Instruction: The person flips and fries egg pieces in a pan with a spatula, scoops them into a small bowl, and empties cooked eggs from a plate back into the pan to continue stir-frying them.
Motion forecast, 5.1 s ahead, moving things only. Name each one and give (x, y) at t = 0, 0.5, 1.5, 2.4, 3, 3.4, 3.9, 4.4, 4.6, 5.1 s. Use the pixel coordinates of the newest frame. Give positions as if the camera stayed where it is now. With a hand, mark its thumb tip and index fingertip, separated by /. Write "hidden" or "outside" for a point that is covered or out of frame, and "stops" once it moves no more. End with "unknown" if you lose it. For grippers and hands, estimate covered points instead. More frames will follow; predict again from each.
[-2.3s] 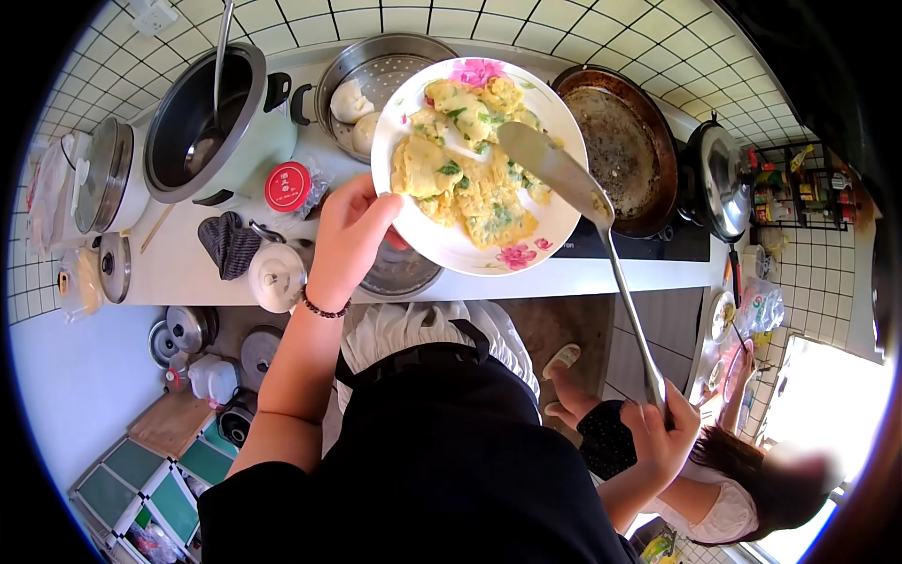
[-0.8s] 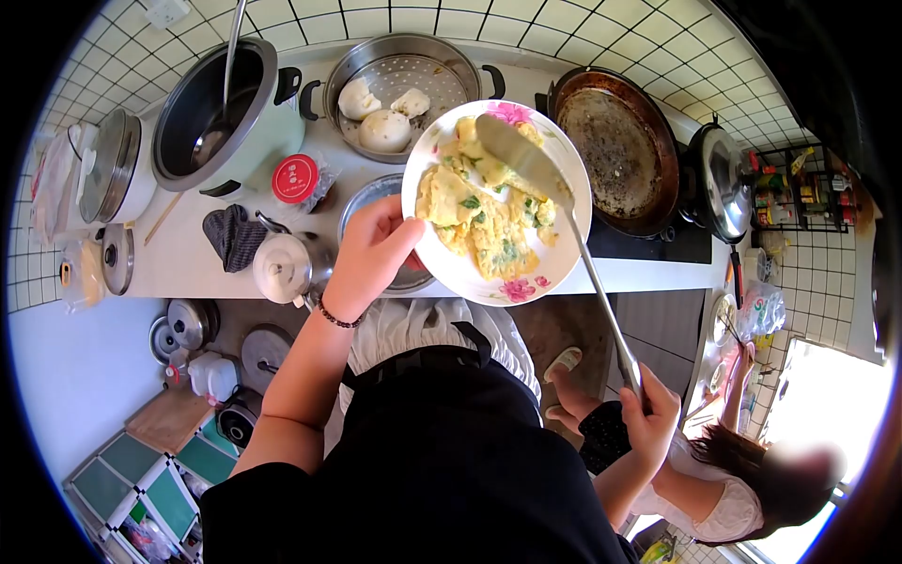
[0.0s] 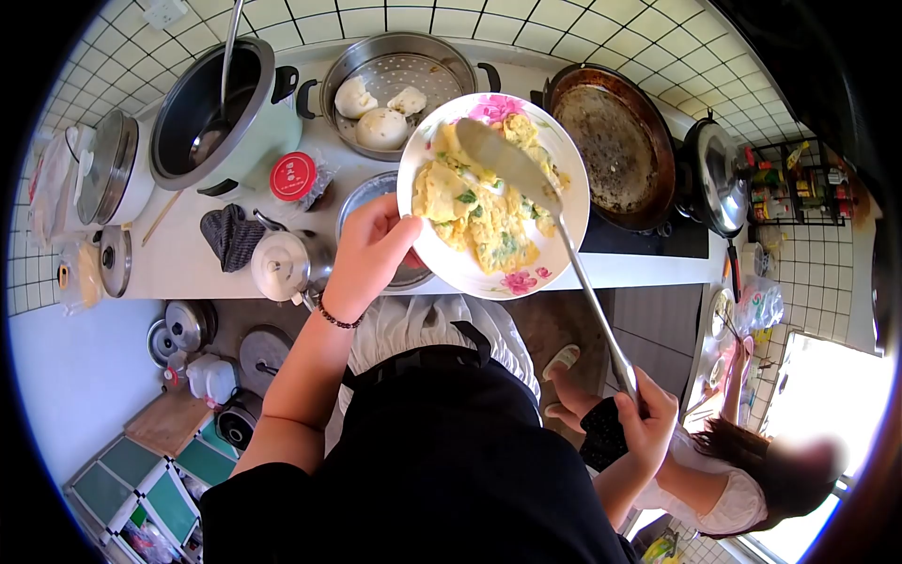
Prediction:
white floral plate: (493, 196) (497, 189) (499, 181) (495, 167) (515, 175) (509, 170) (510, 174) (508, 174) (499, 175) (306, 280)
long metal spatula: (565, 234) (604, 228) (599, 224) (546, 233) (584, 213) (536, 232) (578, 222) (560, 218) (632, 206) (559, 135)
yellow egg pieces with herbs: (483, 195) (485, 185) (488, 180) (487, 164) (502, 175) (501, 161) (498, 168) (499, 168) (492, 166) (301, 276)
left hand: (417, 219)/(428, 213) (423, 220)/(433, 208) (431, 217)/(438, 204) (430, 205)/(438, 197) (442, 210)/(454, 199) (438, 207)/(450, 195) (435, 212)/(446, 197) (428, 210)/(441, 197) (413, 211)/(427, 202) (237, 325)/(253, 307)
right hand: (616, 395)/(629, 368) (631, 388)/(639, 360) (623, 387)/(627, 356) (600, 389)/(610, 366) (618, 366)/(622, 345) (605, 389)/(622, 363) (620, 376)/(629, 346) (616, 375)/(620, 351) (646, 365)/(625, 349) (608, 291)/(578, 296)

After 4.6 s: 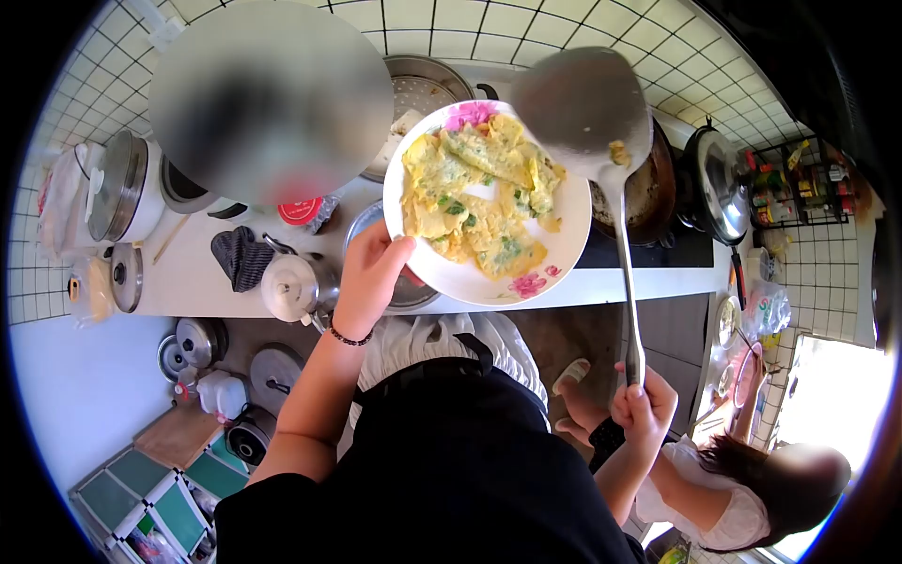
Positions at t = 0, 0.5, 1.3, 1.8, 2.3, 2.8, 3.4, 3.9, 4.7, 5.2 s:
white floral plate: (488, 202) (310, 303) (184, 300) (187, 283) (193, 279) (193, 279) (193, 280) (192, 280) (187, 290) (187, 293)
long metal spatula: (620, 226) (544, 160) (438, 143) (457, 161) (466, 175) (437, 213) (463, 223) (458, 218) (451, 210) (461, 211)
yellow egg pieces with herbs: (481, 193) (304, 300) (184, 303) (186, 284) (192, 282) (194, 281) (194, 281) (193, 282) (187, 291) (186, 296)
left hand: (407, 240)/(420, 230) (246, 345)/(261, 328) (195, 326)/(200, 317) (196, 307)/(201, 300) (209, 301)/(213, 294) (209, 301)/(214, 293) (208, 302)/(213, 292) (207, 303)/(209, 290) (190, 316)/(193, 307) (185, 317)/(186, 312)
right hand: (636, 382)/(617, 366) (597, 311)/(568, 316) (504, 304)/(479, 310) (501, 328)/(473, 331) (503, 336)/(478, 336) (470, 347)/(448, 350) (487, 345)/(463, 351) unknown

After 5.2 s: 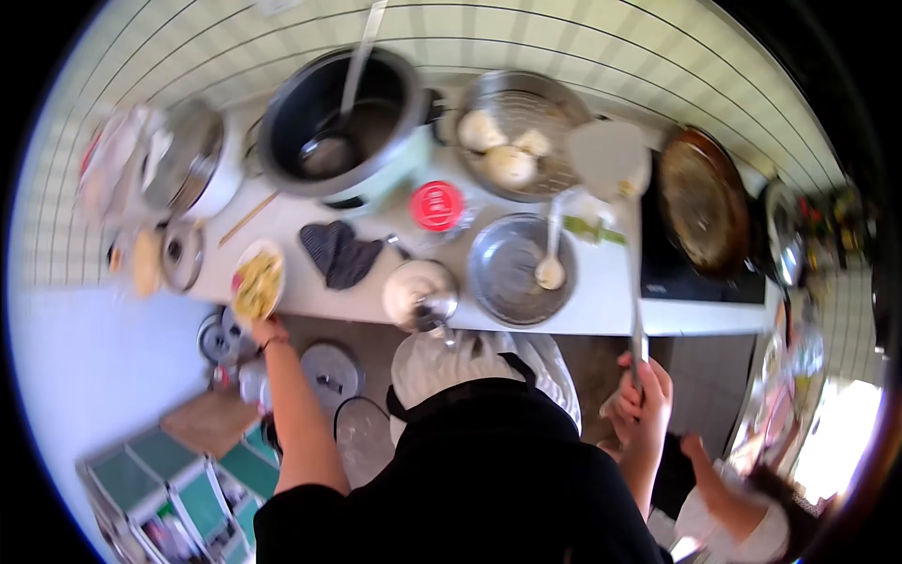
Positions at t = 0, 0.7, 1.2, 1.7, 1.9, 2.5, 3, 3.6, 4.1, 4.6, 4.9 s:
white floral plate: (258, 282) (307, 241) (679, 203) (765, 195) (769, 206) (771, 188) (767, 194) (772, 190) (764, 179) (712, 220) (706, 234)
long metal spatula: (633, 247) (641, 237) (745, 316) (766, 326) (768, 322) (777, 290) (797, 252) (776, 261) (772, 274) (753, 280) (772, 260)
yellow egg pieces with herbs: (257, 285) (304, 232) (713, 214) (790, 226) (780, 249) (780, 249) (780, 249) (771, 244) (767, 241) (760, 234) (753, 231)
left hand: (253, 308)/(254, 302) (223, 285)/(237, 271) (649, 188)/(645, 170) (750, 191)/(764, 181) (755, 199)/(772, 193) (763, 173)/(777, 159) (768, 175)/(768, 152) (769, 174)/(778, 158) (761, 178)/(760, 152) (707, 242)/(690, 215) (698, 258)/(682, 233)
right hand: (647, 361)/(624, 364) (660, 353)/(638, 355) (732, 393)/(718, 393) (758, 389)/(748, 389) (759, 386)/(750, 385) (769, 351)/(764, 345) (786, 312)/(797, 298) (772, 316)/(780, 300) (772, 322)/(779, 306) (763, 329)/(768, 311) (775, 311)/(780, 297)

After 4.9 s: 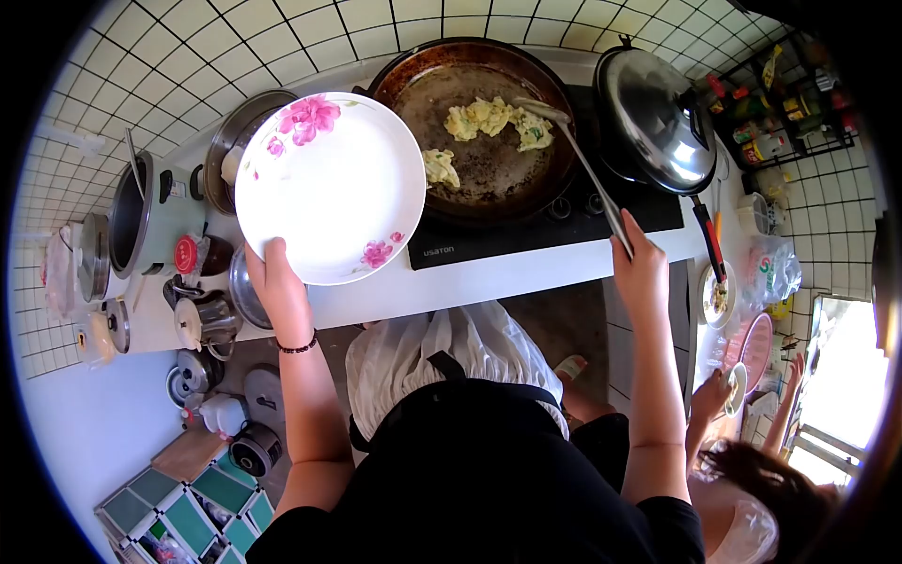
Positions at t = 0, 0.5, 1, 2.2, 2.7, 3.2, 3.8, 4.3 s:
white floral plate: (330, 188) (330, 200) (334, 201) (327, 211) (325, 212) (314, 214) stops
long metal spatula: (581, 157) (551, 198) (547, 187) (553, 183) (538, 161) (524, 137) (506, 192) (504, 191)
yellow egg pieces with herbs: (489, 127) (470, 138) (465, 142) (464, 145) (469, 143) (470, 144) (487, 140) (486, 143)
left hand: (275, 236)/(267, 213) (275, 252)/(266, 227) (280, 251)/(269, 226) (272, 264)/(267, 243) (271, 264)/(263, 242) (262, 269)/(252, 245) (255, 274)/(245, 252) (260, 276)/(248, 252)
right hand: (616, 239)/(624, 212) (603, 289)/(613, 265) (590, 269)/(589, 252) (596, 262)/(593, 250) (581, 217)/(571, 197) (560, 198)/(550, 177) (556, 262)/(544, 235) (550, 269)/(539, 240)

